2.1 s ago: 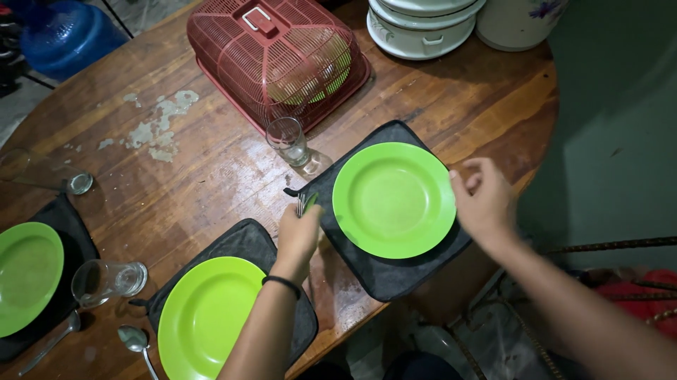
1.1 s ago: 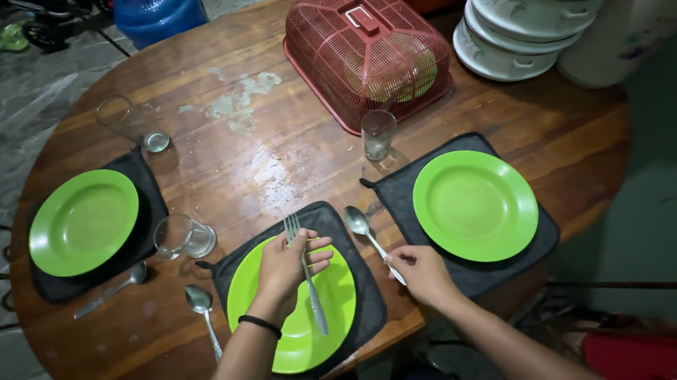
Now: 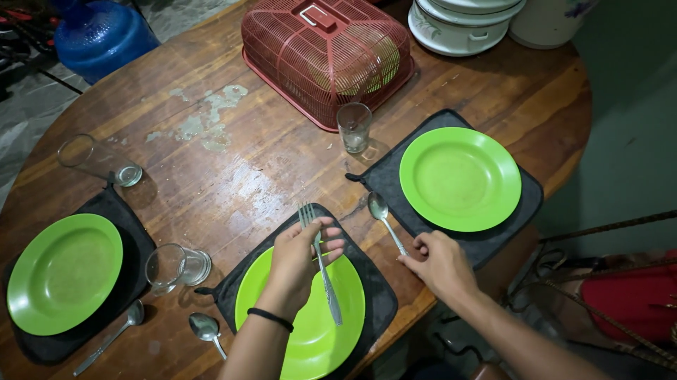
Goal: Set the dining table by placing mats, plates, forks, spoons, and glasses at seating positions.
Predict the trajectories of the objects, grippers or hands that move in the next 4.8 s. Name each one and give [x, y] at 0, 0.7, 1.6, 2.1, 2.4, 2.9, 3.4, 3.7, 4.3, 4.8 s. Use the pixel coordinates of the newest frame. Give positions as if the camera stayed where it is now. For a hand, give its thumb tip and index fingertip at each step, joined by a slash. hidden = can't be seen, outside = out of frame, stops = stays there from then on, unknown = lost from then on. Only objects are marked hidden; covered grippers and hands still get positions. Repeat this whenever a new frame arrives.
metal spoon: [387, 225] [384, 221] [405, 230] stops
metal fork: [320, 263] [341, 250] [492, 139] [505, 132] [503, 146] [498, 141] [509, 140] stops
left hand: [318, 221]/[329, 223] [336, 208]/[349, 209] [465, 116]/[462, 116] [474, 104]/[464, 103] [475, 116]/[464, 113] [477, 109]/[465, 107] [416, 107]/[408, 115] [346, 141]/[337, 157] [332, 150]/[302, 125] [345, 153]/[335, 131]
right hand: [403, 256]/[420, 246] [402, 244]/[409, 239] [546, 160]/[547, 152] [547, 147]/[549, 138] [540, 159]/[544, 150] [540, 153]/[544, 145] [464, 117]/[463, 109] [382, 146]/[387, 107] [354, 136]/[367, 102] [363, 153]/[356, 124]

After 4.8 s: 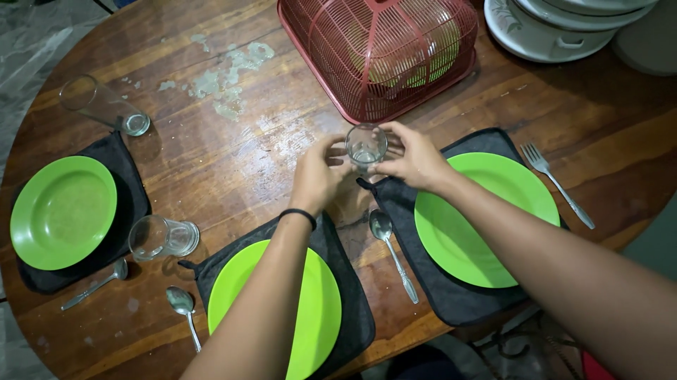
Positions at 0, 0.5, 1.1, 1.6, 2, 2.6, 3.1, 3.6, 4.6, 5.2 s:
clear drinking glass: [365, 149] [367, 154] [374, 160] stops
left hand: [352, 166]/[347, 137] [356, 174]/[347, 144] [327, 178]/[332, 191] [333, 258]/[304, 243] outside/[108, 333] outside outside outside outside outside
right hand: [373, 171]/[375, 133] [374, 180]/[379, 131] [416, 174]/[406, 175] [336, 237]/[327, 247] [121, 295]/[97, 320] outside outside outside outside outside

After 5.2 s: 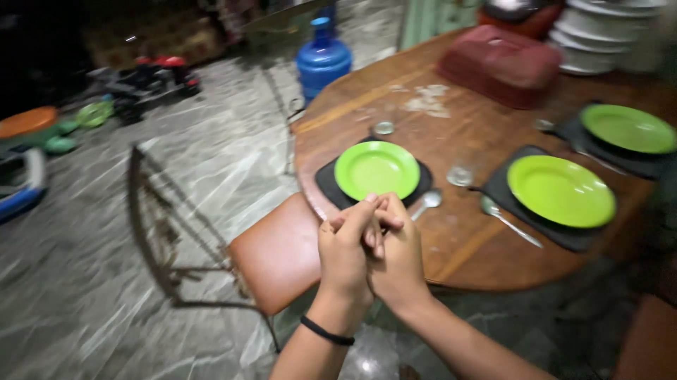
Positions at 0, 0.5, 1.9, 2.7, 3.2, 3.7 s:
left hand: [371, 200]/[371, 237] [490, 235]/[492, 273] outside [381, 378]/[362, 323] outside outside
right hand: [346, 221]/[362, 221] [481, 270]/[487, 265] outside/[639, 261] outside/[290, 372] outside unknown

